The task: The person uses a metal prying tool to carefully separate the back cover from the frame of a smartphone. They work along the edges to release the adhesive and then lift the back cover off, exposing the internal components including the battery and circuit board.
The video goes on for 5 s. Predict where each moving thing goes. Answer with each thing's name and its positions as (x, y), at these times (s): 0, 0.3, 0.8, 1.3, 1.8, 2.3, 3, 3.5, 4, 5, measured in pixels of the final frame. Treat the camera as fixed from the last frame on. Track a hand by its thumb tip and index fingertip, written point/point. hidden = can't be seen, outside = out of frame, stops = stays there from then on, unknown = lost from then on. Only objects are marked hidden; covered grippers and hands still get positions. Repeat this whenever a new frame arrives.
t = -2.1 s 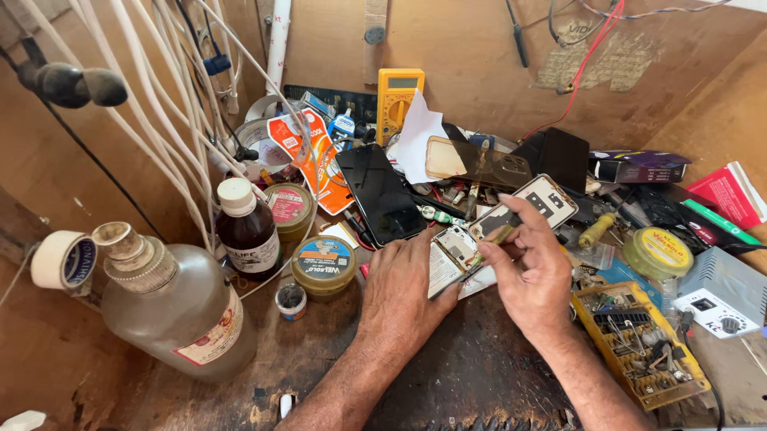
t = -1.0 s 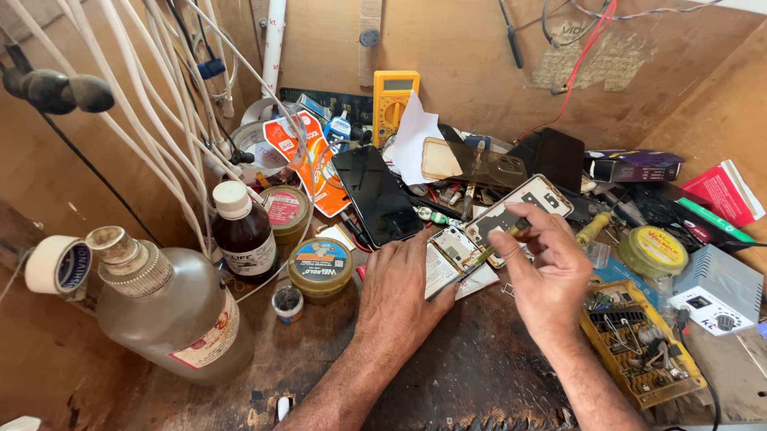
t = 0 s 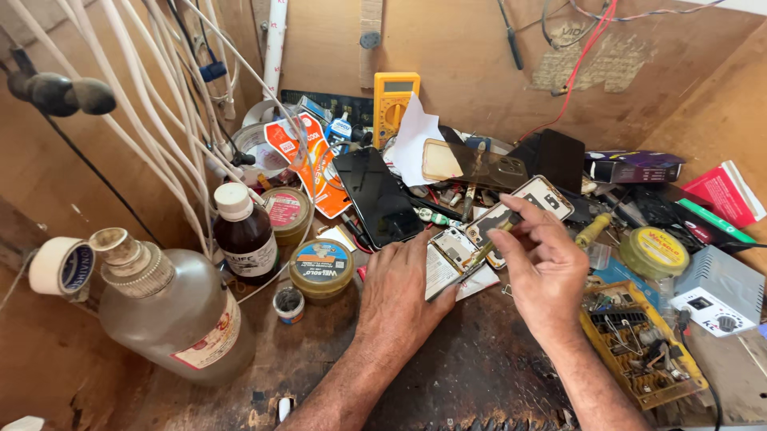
small yellow-handled screwdriver: (496, 237) (498, 237) (499, 228) (514, 238) (492, 270) (480, 270) (471, 269) (493, 256) (512, 280) (530, 239)
right hand: (491, 235)/(504, 196) (488, 237)/(506, 198) (488, 242)/(513, 194) (514, 240)/(542, 195) (474, 275)/(481, 266) (473, 283)/(474, 263) (474, 280)/(473, 261) (482, 268)/(490, 256) (499, 290)/(499, 274) (521, 240)/(519, 232)

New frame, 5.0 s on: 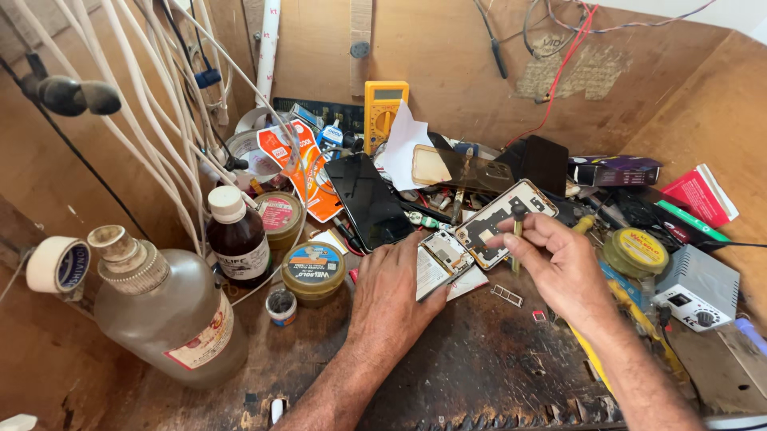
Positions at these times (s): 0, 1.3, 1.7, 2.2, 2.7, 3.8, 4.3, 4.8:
small yellow-handled screwdriver: (516, 239) (476, 223) (458, 216) (459, 213) (459, 214) (445, 205) (444, 207) (459, 203)
right hand: (508, 240)/(506, 232) (468, 226)/(492, 189) (454, 217)/(477, 182) (451, 216)/(473, 183) (451, 217)/(473, 183) (432, 217)/(456, 168) (437, 219)/(454, 170) (446, 211)/(473, 167)

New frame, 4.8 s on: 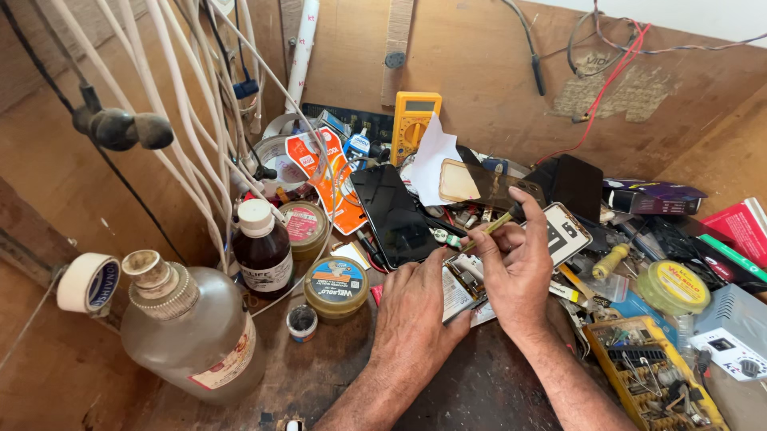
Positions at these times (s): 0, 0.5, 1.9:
small yellow-handled screwdriver: (491, 227) (486, 229) (472, 232)
left hand: (463, 319)/(440, 248) (463, 318)/(440, 247) (472, 312)/(450, 237)
right hand: (476, 234)/(509, 191) (471, 237)/(504, 193) (462, 242)/(484, 193)

